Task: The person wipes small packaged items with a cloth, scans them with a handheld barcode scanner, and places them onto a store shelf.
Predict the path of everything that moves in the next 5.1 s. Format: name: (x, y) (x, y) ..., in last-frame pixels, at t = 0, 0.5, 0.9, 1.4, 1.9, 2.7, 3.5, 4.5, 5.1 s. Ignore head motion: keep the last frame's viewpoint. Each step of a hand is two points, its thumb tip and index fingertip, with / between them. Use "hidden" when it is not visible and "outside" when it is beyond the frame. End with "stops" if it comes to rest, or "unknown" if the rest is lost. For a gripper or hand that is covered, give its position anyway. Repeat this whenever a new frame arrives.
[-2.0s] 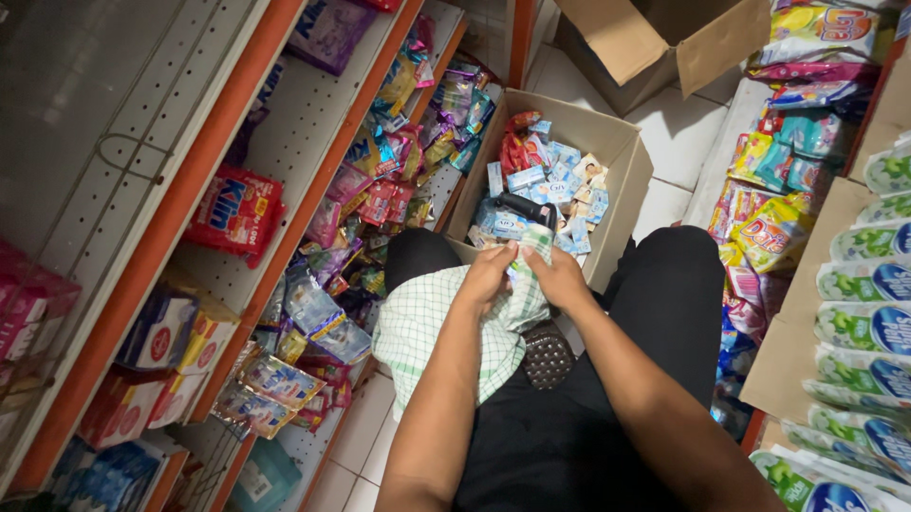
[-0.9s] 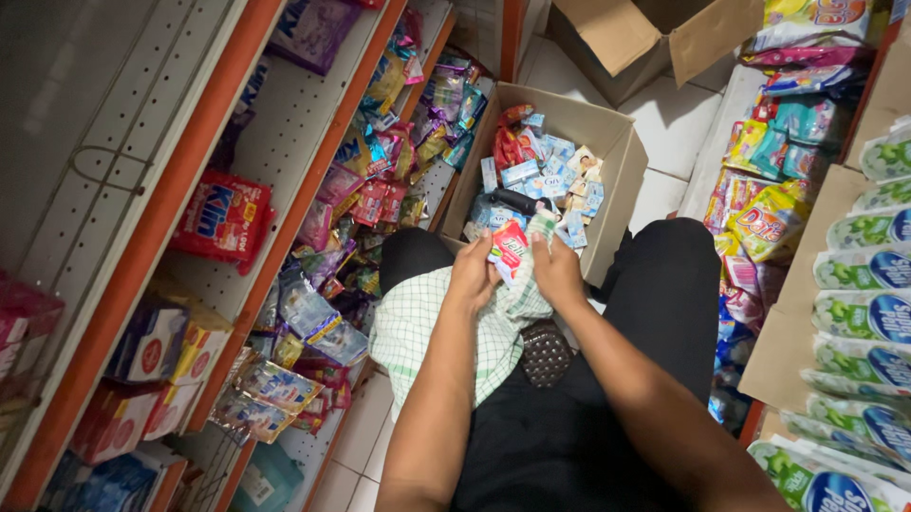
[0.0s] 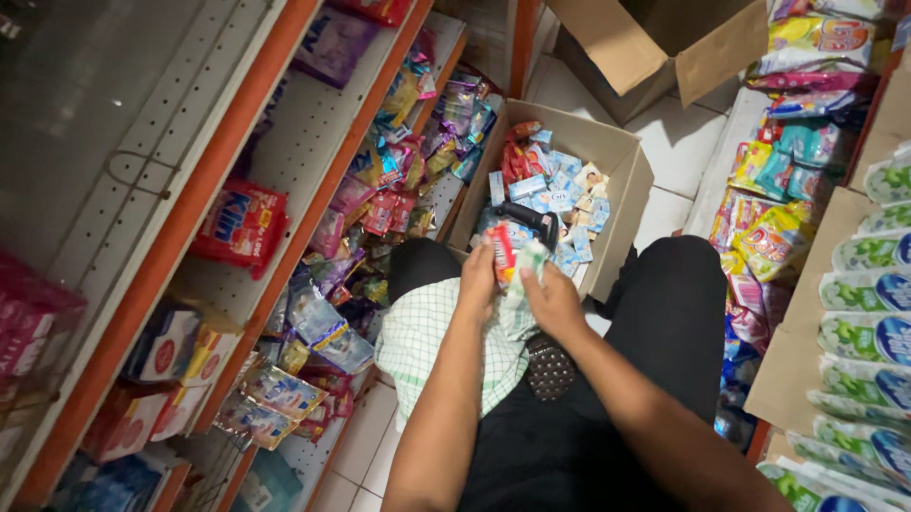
red Jelita soap packet: (501, 252) (498, 242) (485, 246) (471, 250) (492, 242) (517, 283) (490, 267) stops
white and green checked cloth: (481, 324) (481, 326) (457, 321) (459, 324) (458, 316) (473, 325) (480, 326) stops
left hand: (487, 236)/(506, 246) (480, 235)/(522, 241) (503, 248)/(538, 249) (433, 245)/(477, 227) (498, 249)/(513, 243) (531, 277)/(537, 268) (505, 255)/(509, 249) (496, 247)/(502, 243) (489, 244)/(495, 240)
right hand: (525, 273)/(524, 269) (486, 303)/(509, 261) (521, 266)/(540, 242) (473, 330)/(483, 286) (505, 281)/(513, 247) (541, 255)/(533, 258) (518, 269)/(514, 265) (516, 276)/(510, 285) (508, 286)/(503, 285)

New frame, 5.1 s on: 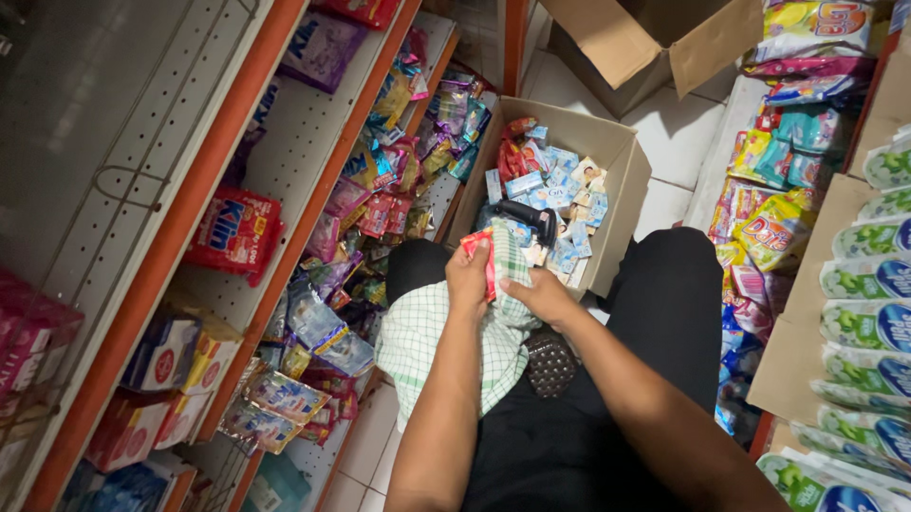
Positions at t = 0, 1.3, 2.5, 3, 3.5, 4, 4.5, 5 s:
red Jelita soap packet: (481, 259) (505, 260) (492, 242) (496, 249) (507, 245) (506, 232) (474, 245) (483, 241)
left hand: (485, 241)/(490, 236) (500, 249)/(493, 238) (486, 246)/(505, 234) (468, 240)/(488, 230) (480, 245)/(495, 237) (482, 244)/(502, 239) (465, 240)/(475, 227) (486, 244)/(482, 227)
right hand: (504, 283)/(500, 281) (533, 251)/(526, 256) (504, 266)/(529, 232) (527, 255)/(517, 252) (535, 264)/(538, 270) (495, 279)/(502, 248) (508, 279)/(514, 280) (527, 288)/(531, 280)

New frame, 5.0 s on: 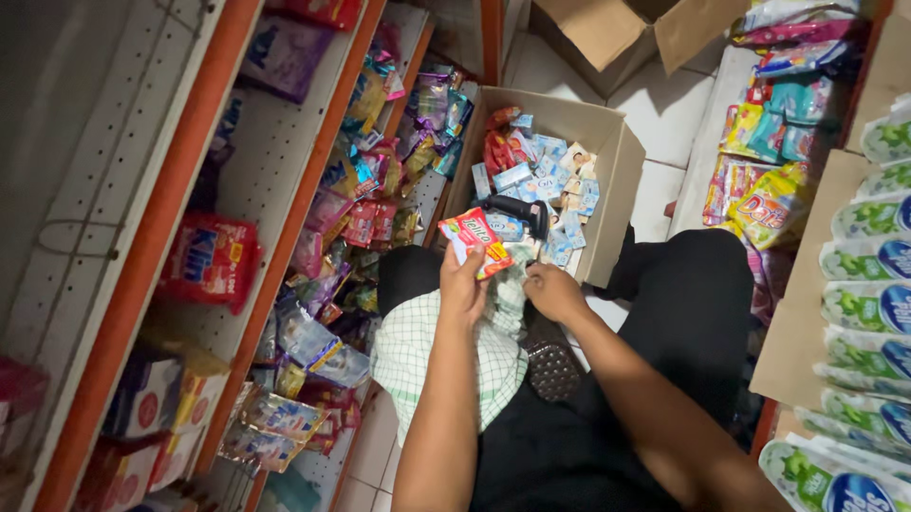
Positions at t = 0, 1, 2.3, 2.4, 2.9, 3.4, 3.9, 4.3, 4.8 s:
red Jelita soap packet: (475, 242) (481, 234) (488, 224) (487, 227) (451, 256) (472, 274) (482, 282) stops
white and green checked cloth: (477, 338) (468, 339) (445, 355) stops
black handheld barcode scanner: (518, 210) (518, 210) (541, 216) (546, 216) (563, 201) (530, 258) (536, 268) stops
left hand: (479, 245)/(473, 228) (486, 236)/(482, 224) (485, 225)/(486, 219) (485, 228)/(482, 220) (432, 230)/(476, 228) (443, 246)/(474, 238) (459, 248)/(481, 243) (466, 246)/(483, 243) (465, 244)/(489, 242)
right hand: (525, 284)/(528, 275) (505, 233)/(503, 240) (511, 210)/(530, 211) (519, 210)/(539, 212) (563, 258)/(579, 223) (544, 307)/(543, 280) (557, 308)/(542, 274) (559, 307)/(542, 259) (555, 304)/(542, 259)

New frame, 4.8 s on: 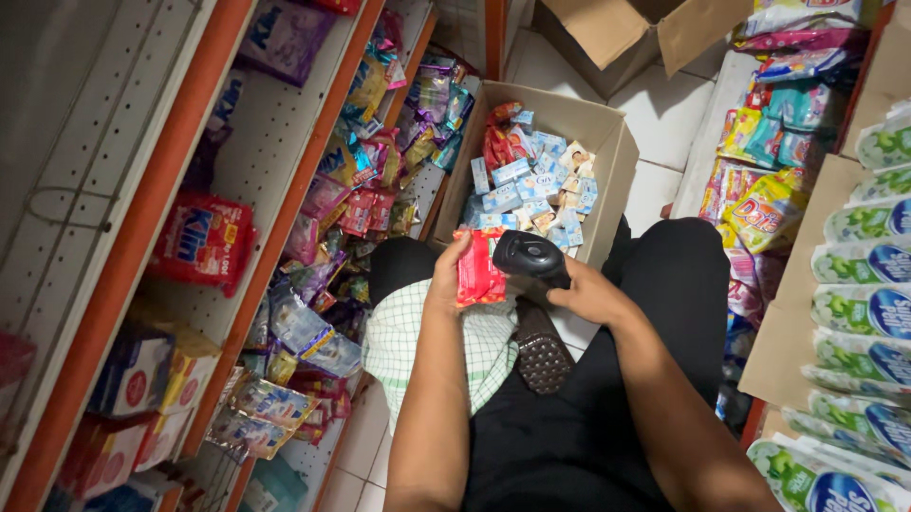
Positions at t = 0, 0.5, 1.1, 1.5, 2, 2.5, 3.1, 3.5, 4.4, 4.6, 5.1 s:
red Jelita soap packet: (480, 267) (478, 262) (479, 244) (468, 238) (472, 250) (416, 288) (338, 374) outside hidden hidden hidden
black handheld barcode scanner: (532, 260) (525, 259) (555, 235) (544, 228) (539, 253) stops
left hand: (465, 233)/(489, 232) (468, 234)/(489, 234) (467, 217)/(481, 221) (450, 224)/(465, 215) (443, 230)/(454, 223) (406, 276)/(405, 277) (343, 383)/(318, 369) outside outside outside outside
right hand: (552, 296)/(540, 251) (538, 295)/(529, 259) (548, 245)/(560, 253) (544, 241)/(551, 253) (507, 222)/(494, 232) (448, 288)/(437, 288) (370, 332)/(367, 327) outside unknown

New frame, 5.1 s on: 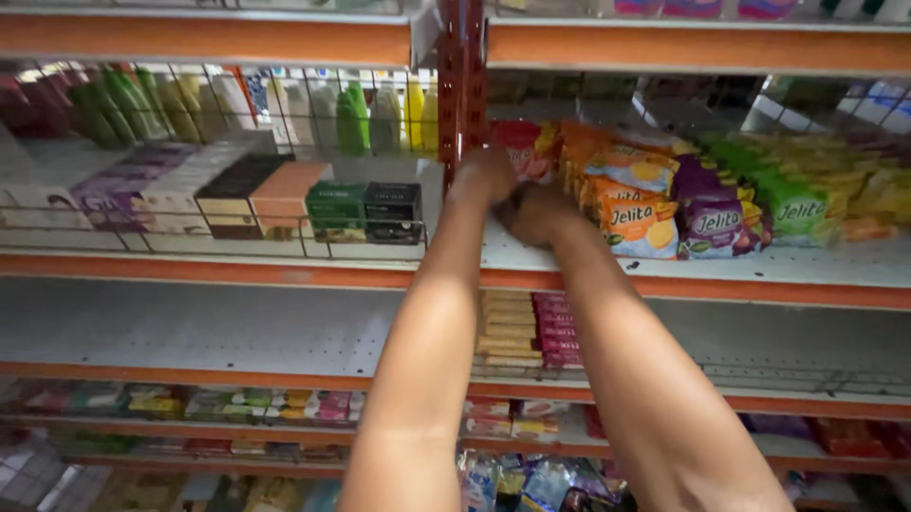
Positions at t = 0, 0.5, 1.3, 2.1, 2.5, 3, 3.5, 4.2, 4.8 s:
left hand: (502, 165)/(499, 161) (510, 186)/(508, 188) (503, 200)/(504, 197) outside outside outside outside outside outside
right hand: (494, 209)/(508, 199) (502, 218)/(513, 204) (519, 219)/(522, 209) outside outside outside outside outside outside

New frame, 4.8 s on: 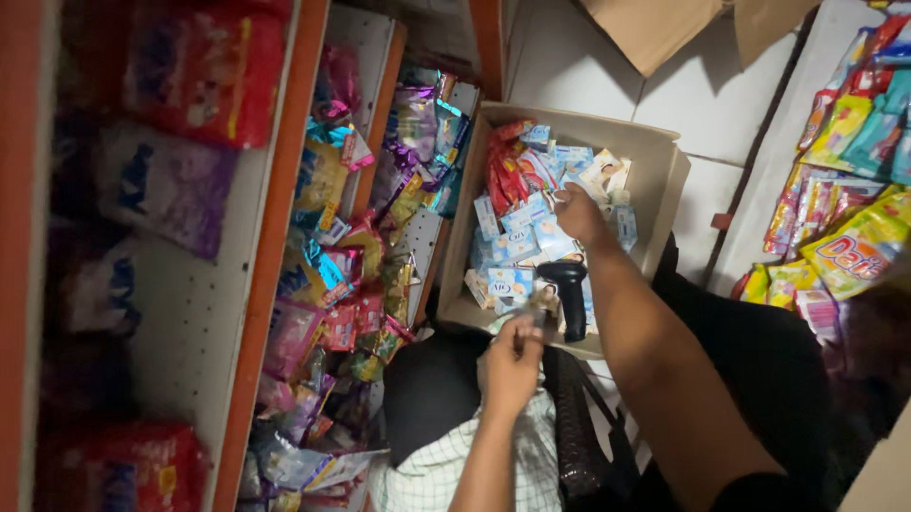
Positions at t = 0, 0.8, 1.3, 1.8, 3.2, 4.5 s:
red Jelita soap packet: (538, 176) (538, 176) (538, 176) (528, 189) (534, 202) (484, 406)
left hand: (540, 328)/(530, 312) (555, 315)/(530, 291) (554, 298)/(535, 272) (545, 305)/(521, 280) (534, 291)/(512, 278) (444, 412)/(463, 398)
right hand: (558, 199)/(561, 183) (559, 217)/(556, 193) (557, 237)/(562, 223) (537, 208)/(542, 193) (548, 220)/(550, 195) (562, 407)/(563, 390)

